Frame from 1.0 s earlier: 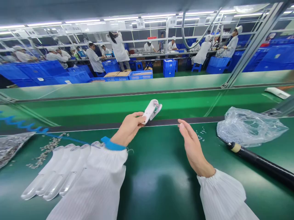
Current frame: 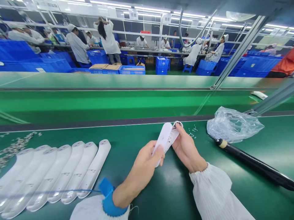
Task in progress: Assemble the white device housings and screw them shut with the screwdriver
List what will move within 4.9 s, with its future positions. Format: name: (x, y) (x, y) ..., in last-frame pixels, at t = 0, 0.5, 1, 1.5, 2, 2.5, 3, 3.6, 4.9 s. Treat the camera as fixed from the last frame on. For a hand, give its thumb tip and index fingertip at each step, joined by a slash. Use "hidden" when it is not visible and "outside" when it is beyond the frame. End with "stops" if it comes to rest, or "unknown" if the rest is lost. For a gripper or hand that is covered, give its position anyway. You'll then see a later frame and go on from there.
white two-piece device housing: (166, 140) (160, 139) (162, 136) (163, 142) (164, 144) (156, 145) (161, 141) (154, 142) (164, 191)
black electric screwdriver: (255, 164) (255, 164) (255, 164) (255, 164) (255, 164) (255, 164) (255, 164) (255, 164) outside
left hand: (161, 146)/(164, 147) (156, 145)/(157, 133) (159, 146)/(160, 132) (167, 147)/(166, 136) (169, 150)/(171, 147) (162, 143)/(161, 149) (159, 144)/(161, 142) (156, 142)/(156, 147) (216, 193)/(218, 188)
right hand: (175, 123)/(171, 127) (171, 126)/(160, 127) (167, 130)/(160, 128) (164, 130)/(161, 129) (163, 132)/(168, 133) (167, 130)/(155, 131) (174, 126)/(161, 128) (168, 136)/(163, 133) (263, 204)/(244, 174)

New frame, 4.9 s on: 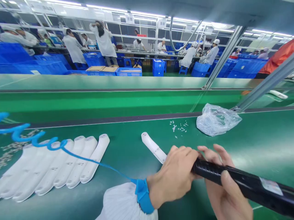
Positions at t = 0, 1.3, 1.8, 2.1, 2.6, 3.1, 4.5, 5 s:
white two-piece device housing: (154, 149) (154, 149) (154, 149) (154, 149) (154, 149) (154, 149) (154, 149) (159, 163)
black electric screwdriver: (241, 182) (224, 147) (231, 135) (231, 136) (229, 157) (224, 155) (219, 150) (205, 166)
left hand: (196, 171)/(198, 166) (170, 149)/(170, 154) (160, 141)/(162, 144) (156, 136)/(156, 142) (164, 139)/(164, 156) (166, 140)/(164, 157) (168, 151)/(170, 150) (160, 147)/(162, 137)
right hand: (224, 169)/(215, 152) (228, 139)/(235, 138) (215, 126)/(225, 124) (208, 129)/(216, 127) (242, 150)/(248, 153) (231, 148)/(234, 150) (227, 142)/(233, 142) (194, 160)/(207, 157)

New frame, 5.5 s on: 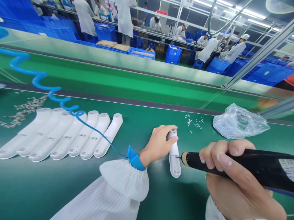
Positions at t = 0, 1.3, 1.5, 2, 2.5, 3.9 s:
white two-piece device housing: (174, 153) (171, 152) (171, 152) (171, 152) (171, 153) (172, 161)
black electric screwdriver: (243, 166) (269, 132) (264, 130) (256, 133) (265, 134) (269, 152)
left hand: (176, 138)/(179, 129) (172, 136)/(176, 129) (172, 135)/(176, 129) (172, 135)/(176, 129) (173, 136)/(177, 129) (189, 141)/(186, 145)
right hand: (231, 154)/(237, 156) (254, 123)/(264, 126) (249, 121)/(260, 124) (242, 124)/(251, 126) (250, 125)/(260, 128) (268, 144)/(277, 146)

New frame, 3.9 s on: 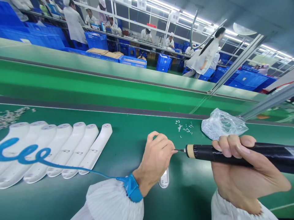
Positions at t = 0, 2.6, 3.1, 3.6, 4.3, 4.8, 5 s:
white two-piece device housing: (164, 171) (157, 95) (170, 92) stops
black electric screwdriver: (243, 155) hidden hidden (255, 166) (247, 140) (254, 139) (257, 144)
white device housing: (96, 149) hidden hidden (116, 155) (154, 156) (158, 154) (158, 159)
left hand: (178, 148)/(176, 152) (148, 105)/(144, 102) (137, 104)/(137, 101) (127, 135)/(127, 132) (162, 137)/(160, 132) (161, 135)/(158, 129) (167, 140)/(168, 136)

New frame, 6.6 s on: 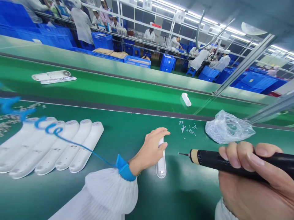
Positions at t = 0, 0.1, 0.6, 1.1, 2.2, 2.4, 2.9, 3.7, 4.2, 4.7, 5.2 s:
black electric screwdriver: (246, 165) (240, 166) (240, 162) (236, 165) (203, 148) (200, 151) (240, 141) (262, 147) (245, 154) (247, 167) (230, 206)
white device housing: (161, 158) (161, 158) (162, 165) (160, 156) (164, 157) (164, 157) (162, 156) (164, 159) stops
left hand: (165, 143)/(171, 133) (164, 143)/(172, 135) (179, 153)/(178, 158) (167, 145)/(171, 133) (165, 144)/(169, 134) (165, 144)/(169, 134) (165, 143)/(169, 133) (168, 143)/(173, 139) (178, 148)/(178, 153) (172, 142)/(174, 133) (166, 143)/(171, 134)
right hand: (252, 157)/(264, 157) (250, 159)/(261, 157) (249, 154)/(258, 155) (245, 157)/(257, 158) (183, 142)/(194, 143) (179, 143)/(190, 145) (225, 134)/(234, 135) (245, 136)/(255, 142) (241, 141)/(251, 146) (255, 156)/(269, 161) (229, 199)/(250, 203)

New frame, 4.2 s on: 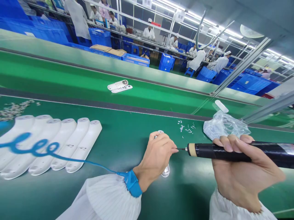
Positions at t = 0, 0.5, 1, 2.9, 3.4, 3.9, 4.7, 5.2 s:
black electric screwdriver: (243, 153) (245, 165) (234, 200) hidden hidden (246, 168) (235, 164) (235, 164)
white device housing: (164, 160) (163, 157) (163, 157) (138, 124) (147, 83) (159, 85) stops
white two-piece device housing: (120, 87) (120, 87) (120, 87) (120, 87) (120, 87) (190, 87) (174, 122) (170, 128)
left hand: (178, 147)/(177, 152) (172, 141)/(174, 133) (165, 142)/(170, 133) (132, 130)/(136, 128) (153, 88)/(149, 85) (170, 91)/(169, 91) (163, 138)/(166, 134) (165, 134)/(161, 125)
right hand: (239, 141)/(248, 145) (252, 155)/(266, 160) (229, 196)/(248, 200) unknown

